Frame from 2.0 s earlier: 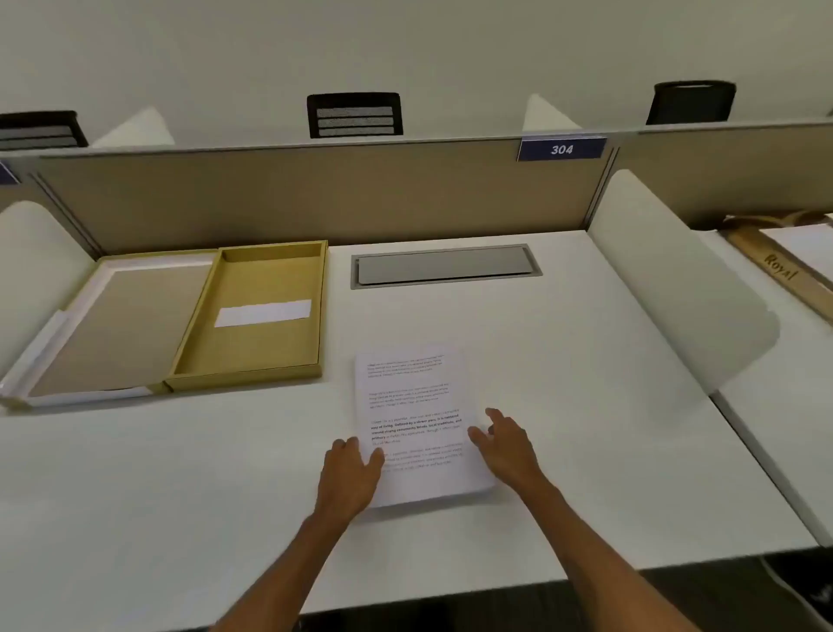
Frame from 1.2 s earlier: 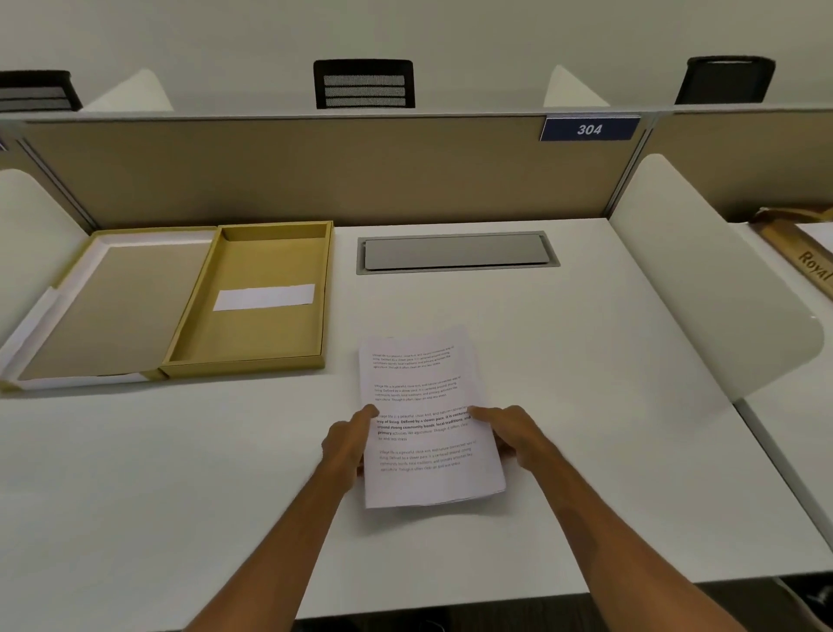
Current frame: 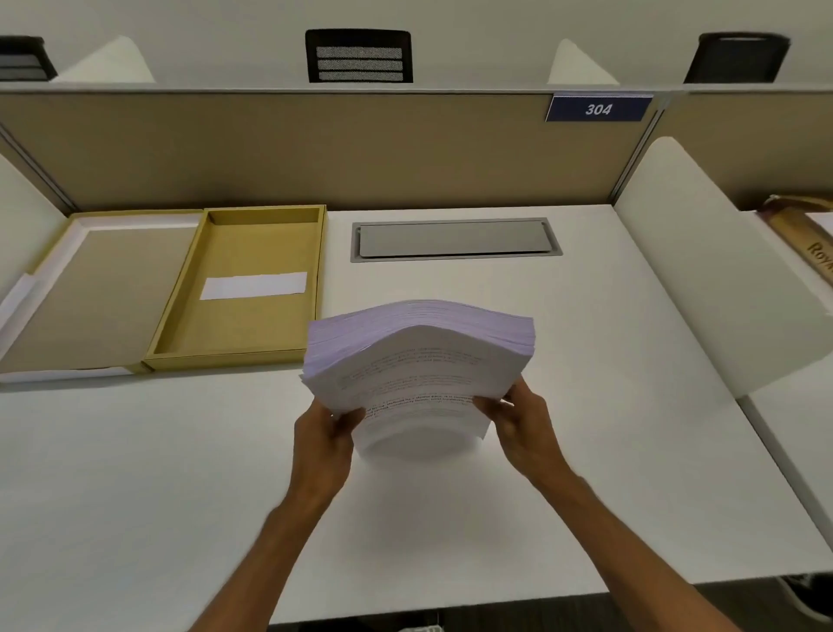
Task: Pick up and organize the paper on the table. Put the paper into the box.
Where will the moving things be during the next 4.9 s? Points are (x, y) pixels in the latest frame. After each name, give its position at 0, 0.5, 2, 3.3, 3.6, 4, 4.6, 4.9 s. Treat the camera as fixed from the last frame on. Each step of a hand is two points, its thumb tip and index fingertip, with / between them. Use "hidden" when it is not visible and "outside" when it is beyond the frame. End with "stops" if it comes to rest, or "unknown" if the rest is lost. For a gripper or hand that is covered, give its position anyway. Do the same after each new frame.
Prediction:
stack of printed white paper: (419, 375) (419, 373) (421, 381) (420, 387) (410, 376) (355, 362) (239, 309) (235, 269)
left hand: (353, 415)/(357, 390) (353, 415)/(349, 373) (325, 323)/(331, 335) (342, 410)/(340, 390) (335, 396)/(334, 378) (285, 349)/(278, 332) (175, 283)/(175, 280) (181, 244)/(181, 249)
right hand: (483, 400)/(479, 368) (480, 404)/(473, 367) (509, 326)/(496, 335) (488, 400)/(489, 370) (481, 384)/(477, 369) (423, 344)/(423, 331) (300, 287)/(299, 283) (282, 243)/(286, 250)

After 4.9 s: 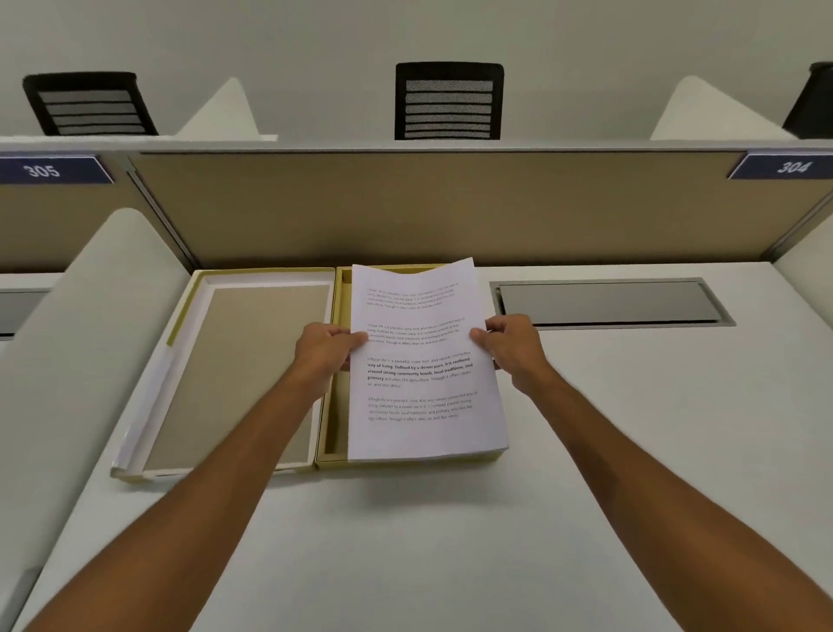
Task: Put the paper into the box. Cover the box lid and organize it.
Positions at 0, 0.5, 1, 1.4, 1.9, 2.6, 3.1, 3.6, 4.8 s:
stack of printed white paper: (420, 360) (404, 350) stops
yellow and white box lid: (232, 367) (232, 367) (232, 367) (232, 367) (232, 367) (232, 367) (232, 367) (232, 367) (277, 304)
left hand: (365, 333)/(360, 336) (359, 331)/(352, 337) (362, 331)/(350, 332) (371, 338)/(362, 338) (371, 347)/(359, 343) (372, 382)/(357, 375) (326, 414)/(316, 398) (281, 459)/(282, 473) (311, 455)/(276, 448)
right hand: (473, 331)/(474, 337) (444, 326)/(449, 331) (448, 328)/(453, 336) (440, 334)/(443, 342) (442, 349)/(449, 346) (433, 382)/(456, 372) (428, 411)/(444, 379) (362, 498)/(381, 446) (366, 503)/(382, 453)

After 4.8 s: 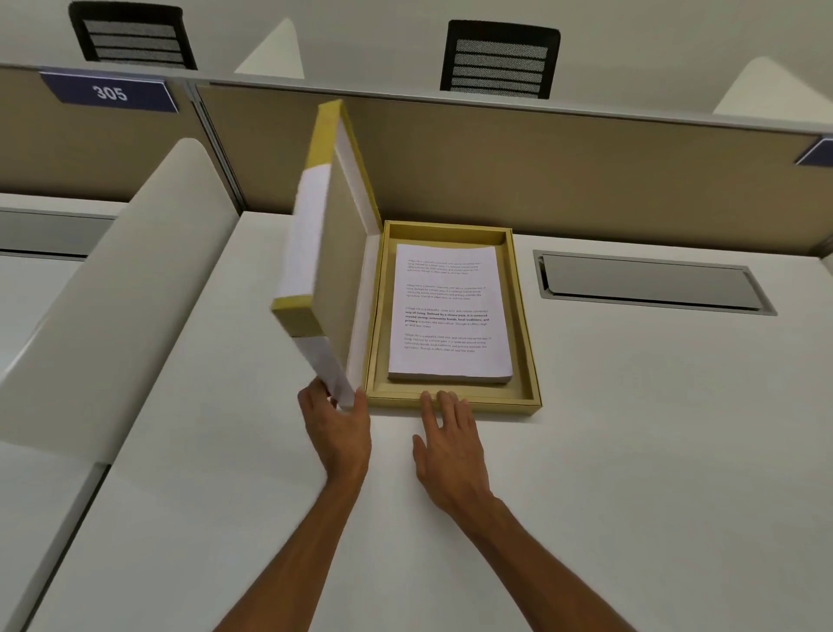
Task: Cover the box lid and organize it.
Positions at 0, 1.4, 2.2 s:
yellow and white box lid: (331, 248) (452, 310) (448, 314)
left hand: (364, 388)/(331, 379) (418, 429)/(410, 394) (408, 344)/(394, 316)
right hand: (410, 439)/(428, 396) (546, 383)/(537, 391) (522, 337)/(531, 318)

